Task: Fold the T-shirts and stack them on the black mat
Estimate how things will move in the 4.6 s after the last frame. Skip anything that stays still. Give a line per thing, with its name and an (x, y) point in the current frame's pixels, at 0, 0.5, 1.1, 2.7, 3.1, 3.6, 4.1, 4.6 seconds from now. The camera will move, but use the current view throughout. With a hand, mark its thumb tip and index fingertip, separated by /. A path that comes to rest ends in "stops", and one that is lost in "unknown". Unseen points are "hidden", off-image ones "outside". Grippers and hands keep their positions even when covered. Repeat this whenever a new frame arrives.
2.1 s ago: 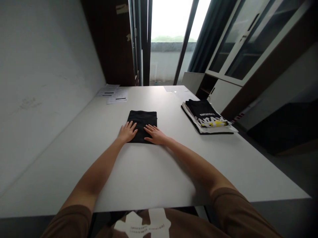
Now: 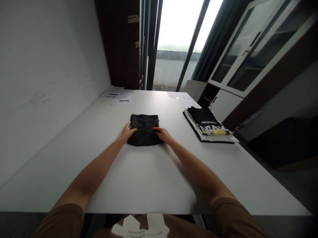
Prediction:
plain black garment: (145, 130) (151, 138) (150, 140) (218, 115) (209, 119) (214, 120) (210, 122) (210, 122)
right hand: (157, 133)/(153, 128) (154, 132)/(151, 128) (149, 134)/(149, 135) (214, 110)/(216, 108) (211, 118)/(213, 118) (194, 118)/(198, 115) (180, 122)/(181, 117) (151, 137)/(150, 128)

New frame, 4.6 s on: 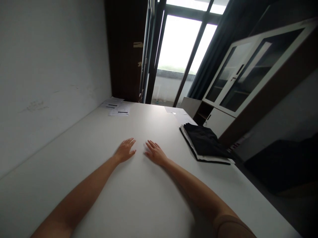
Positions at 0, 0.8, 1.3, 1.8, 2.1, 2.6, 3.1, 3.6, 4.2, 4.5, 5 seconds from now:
left hand: (135, 150)/(137, 141) (139, 152)/(139, 142) (139, 155)/(140, 146) (140, 157)/(140, 147) (140, 159)/(140, 147) unknown

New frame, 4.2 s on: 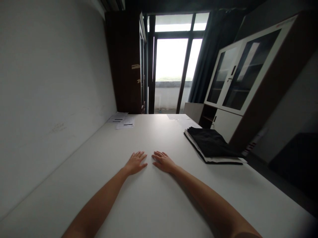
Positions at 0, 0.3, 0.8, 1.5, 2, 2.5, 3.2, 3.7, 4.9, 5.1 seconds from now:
plain black garment: (211, 142) (211, 142) (211, 142) (211, 142) (211, 142) (211, 142) (215, 142) (203, 136) (85, 166) (83, 169)
black garment with yellow and white print: hidden hidden hidden hidden hidden hidden hidden (217, 150) (214, 143) (211, 143)

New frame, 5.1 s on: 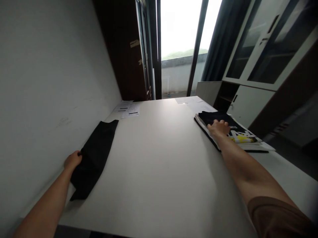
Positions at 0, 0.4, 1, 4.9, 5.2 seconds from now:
plain black garment: (93, 157) (85, 162) (93, 135) stops
black garment with yellow and white print: (229, 129) (228, 128) (157, 134) (97, 140) (97, 140)
white garment: hidden hidden (232, 132) (107, 140) (105, 146)
white garment: hidden hidden hidden (143, 152) (134, 161)
left hand: (83, 154)/(79, 153) (46, 166)/(44, 164) (113, 147)/(114, 144) (123, 134)/(120, 131) (145, 134)/(146, 131)
right hand: (210, 124)/(214, 123) (219, 119)/(219, 118) (159, 149)/(158, 151) (152, 181)/(150, 181) (165, 129)/(164, 133)

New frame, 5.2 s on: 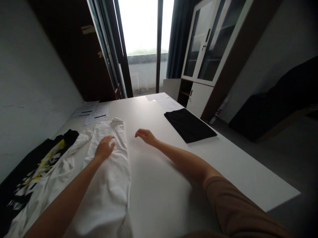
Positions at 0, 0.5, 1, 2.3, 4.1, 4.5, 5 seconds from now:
white garment: (105, 178) (87, 168) (74, 173) (56, 192) (56, 192) outside outside
plain black garment: (190, 126) (190, 125) (184, 122) (110, 190) (62, 189) (46, 202) (26, 196)
left hand: (115, 142)/(116, 138) (95, 178)/(88, 185) (84, 231)/(91, 234) (70, 203)/(55, 236) (122, 137)/(120, 133) (71, 149)/(69, 148) (75, 190)/(64, 199)
right hand: (137, 133)/(136, 137) (173, 120)/(175, 118) (170, 112)/(167, 112) (117, 142)/(120, 135) unknown

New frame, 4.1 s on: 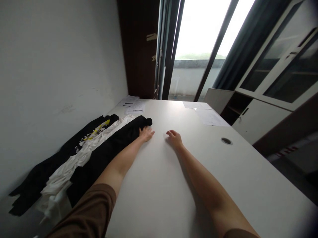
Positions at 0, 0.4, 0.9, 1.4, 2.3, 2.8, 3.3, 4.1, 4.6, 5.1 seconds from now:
white garment: (77, 161) (46, 180) (63, 160) stops
plain black garment: (107, 152) (95, 156) (91, 146) stops
left hand: (154, 132)/(152, 129) (116, 127)/(114, 126) (113, 157)/(106, 160) (134, 154)/(136, 149) (154, 156)/(158, 149) (159, 166)/(160, 149) (159, 166)/(161, 150) unknown

